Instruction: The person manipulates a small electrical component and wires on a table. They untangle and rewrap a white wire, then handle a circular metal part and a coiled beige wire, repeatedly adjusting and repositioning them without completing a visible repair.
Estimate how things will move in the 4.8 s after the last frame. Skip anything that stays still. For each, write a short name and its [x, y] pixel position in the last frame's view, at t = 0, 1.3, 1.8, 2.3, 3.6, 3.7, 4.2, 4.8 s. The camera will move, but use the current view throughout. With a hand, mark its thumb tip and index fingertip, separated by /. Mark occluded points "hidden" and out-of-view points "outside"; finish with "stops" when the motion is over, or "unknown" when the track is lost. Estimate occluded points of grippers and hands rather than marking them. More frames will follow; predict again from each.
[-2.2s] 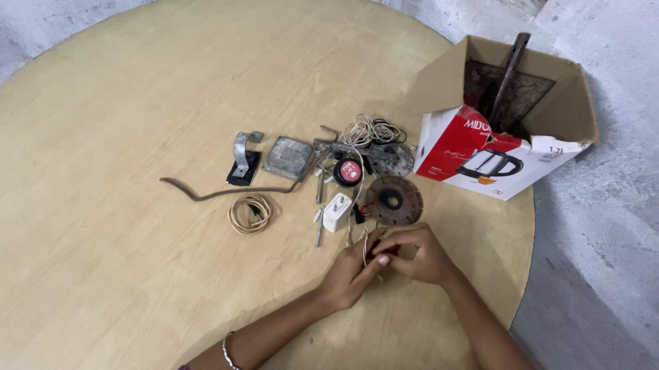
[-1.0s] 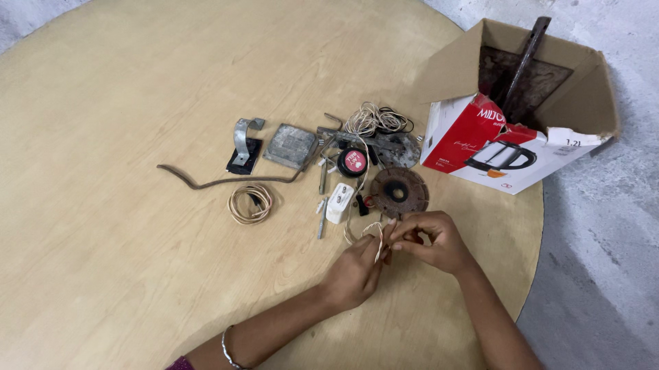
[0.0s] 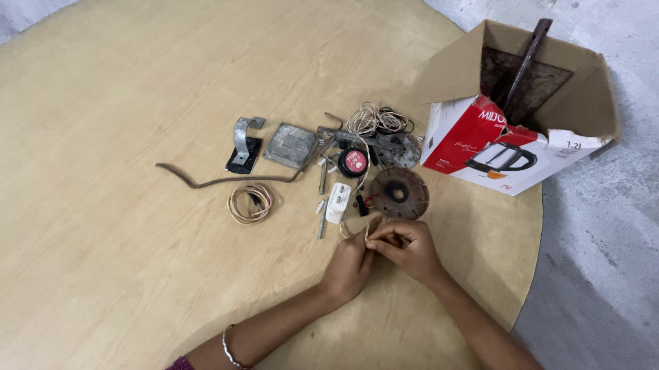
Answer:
thin white wire: [367, 231] [370, 223] [368, 220] [374, 200] [396, 225] [393, 225] [359, 210] [384, 229]
left hand: [370, 247]/[376, 216] [368, 228]/[375, 240] [363, 226]/[367, 237] [345, 202]/[357, 210] [374, 240]/[376, 234] [375, 233]/[377, 218] [356, 209]/[357, 181] [375, 239]/[390, 250]
right hand: [370, 245]/[373, 240] [383, 226]/[402, 235] [366, 260]/[373, 243] [370, 251]/[373, 245] [411, 240]/[413, 233] [408, 247]/[400, 228] [378, 251]/[372, 235] [387, 247]/[383, 240]

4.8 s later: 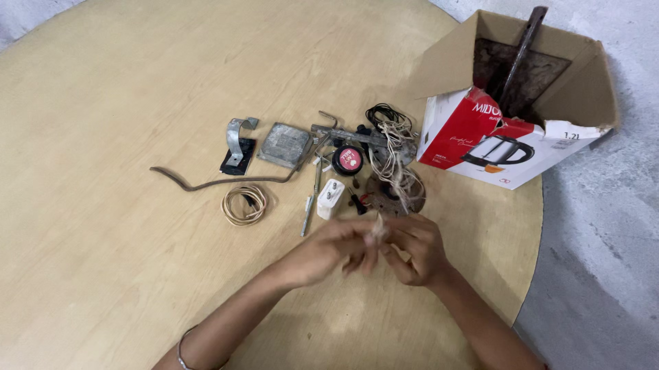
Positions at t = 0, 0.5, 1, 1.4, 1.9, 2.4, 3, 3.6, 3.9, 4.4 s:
thin white wire: [379, 226] [385, 245] [367, 203] [347, 205] [386, 250] [370, 215] [358, 200] [376, 219] [387, 233] [374, 263]
left hand: [370, 236]/[386, 247] [362, 264]/[359, 273] [366, 216]/[381, 198] [337, 196]/[352, 168] [372, 265]/[380, 276] [358, 245]/[354, 238] [361, 215]/[376, 185] [369, 224]/[378, 237] [379, 232]/[384, 247] [386, 243]/[367, 275]
right hand: [383, 244]/[379, 237] [402, 240]/[407, 239] [388, 241]/[383, 217] [365, 249]/[364, 240] [395, 233]/[386, 214] [406, 226]/[406, 223] [369, 245]/[369, 237] [386, 261]/[372, 210] [395, 236]/[369, 213] [385, 278]/[371, 255]

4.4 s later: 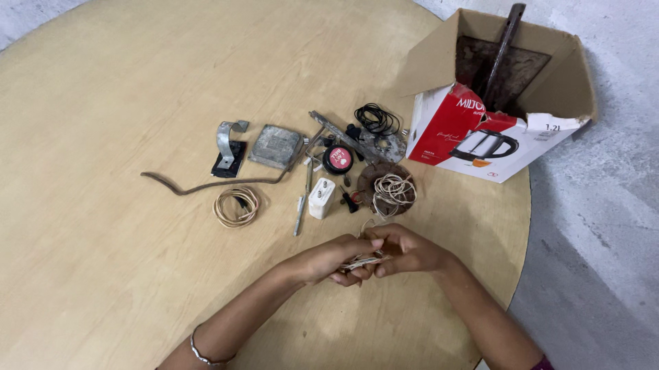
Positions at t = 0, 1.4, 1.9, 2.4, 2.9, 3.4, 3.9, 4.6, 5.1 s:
thin white wire: [364, 260] [385, 218] [354, 212] [354, 229] [378, 218] [385, 214] [357, 216] [349, 221] [352, 228]
left hand: [376, 240]/[358, 273] [371, 226]/[347, 259] [361, 221]/[366, 238] [344, 214]/[351, 199] [343, 210]/[357, 205] [347, 214]/[363, 212] [345, 212]/[362, 211] [345, 210]/[353, 225] [346, 210]/[356, 226]
right hand: [376, 275]/[362, 252] [382, 222]/[388, 218] [371, 243]/[364, 219] [370, 244]/[361, 229] [416, 211]/[416, 206] [436, 196]/[435, 192] [405, 215]/[400, 198] [359, 237]/[364, 233] [355, 258]/[358, 253]

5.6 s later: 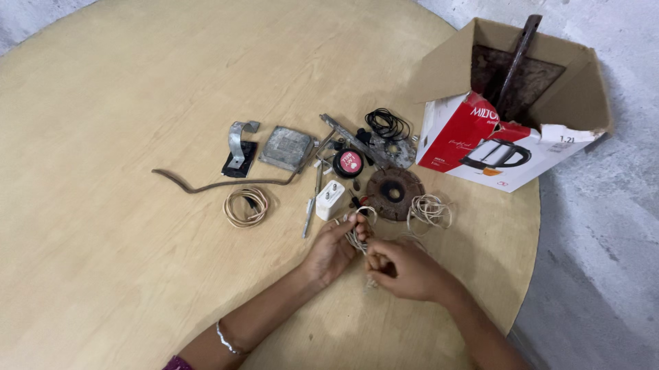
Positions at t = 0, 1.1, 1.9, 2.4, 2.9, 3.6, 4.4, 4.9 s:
thin white wire: [359, 236] [388, 262] [385, 253] [354, 242] [398, 243] [363, 256] [356, 238] [357, 229]
left hand: [356, 215]/[363, 222] [379, 233]/[375, 263] [388, 250]/[376, 272] [326, 207]/[314, 232] [307, 218]/[297, 245] [339, 247]/[326, 271] [366, 255]/[365, 228] [358, 231]/[346, 191]
right hand: [370, 276]/[380, 266] [379, 235]/[387, 237] [383, 252]/[391, 253] [391, 275]/[388, 250] [489, 210]/[483, 214] [380, 253]/[378, 243] [371, 261]/[372, 247] [375, 259]/[376, 237]

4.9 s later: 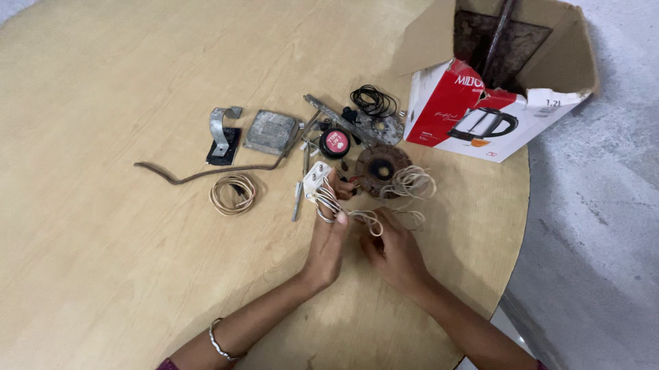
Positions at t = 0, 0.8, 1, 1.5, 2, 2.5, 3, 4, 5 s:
thin white wire: [345, 210] [347, 200] [364, 226] [380, 212] [364, 194] [391, 227] [374, 194] [414, 202] [378, 203]
left hand: [344, 211]/[331, 172] [317, 188]/[354, 197] [362, 221]/[384, 235] [391, 229]/[377, 242] [348, 180]/[382, 180] [388, 207]/[395, 252] [393, 222]/[399, 206] [400, 226]/[360, 247] [356, 169]/[390, 218]
right hand: [365, 238]/[365, 217] [409, 198]/[407, 199] [413, 196]/[416, 201] [410, 199]/[415, 196] [375, 224]/[379, 220] [401, 202]/[405, 196] [410, 204]/[418, 207] [424, 186]/[433, 191] [386, 214]/[407, 203]

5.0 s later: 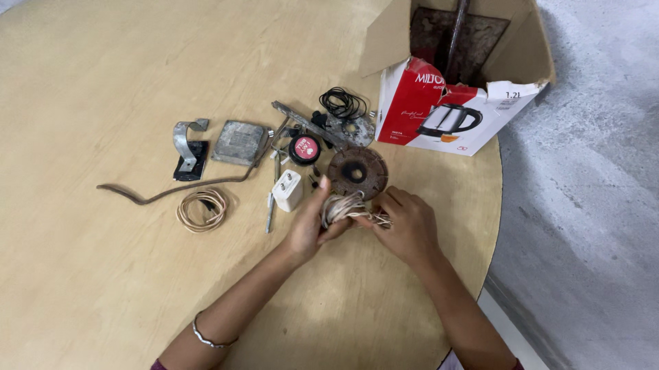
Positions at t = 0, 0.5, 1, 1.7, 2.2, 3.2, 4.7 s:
thin white wire: [348, 209] [391, 209] [377, 206] [338, 196] [346, 217] [356, 234] [364, 227]
left hand: [322, 177]/[360, 223] [364, 211]/[358, 240] [352, 197]/[371, 221] [344, 198]/[352, 197] [348, 234]/[357, 214] [358, 259]/[372, 236] [372, 248]/[376, 237]
right hand: [359, 219]/[378, 206] [383, 210]/[391, 193] [384, 218]/[383, 195] [366, 228]/[353, 201] [358, 219]/[362, 192] [362, 244]/[348, 208] [379, 245]/[361, 214]

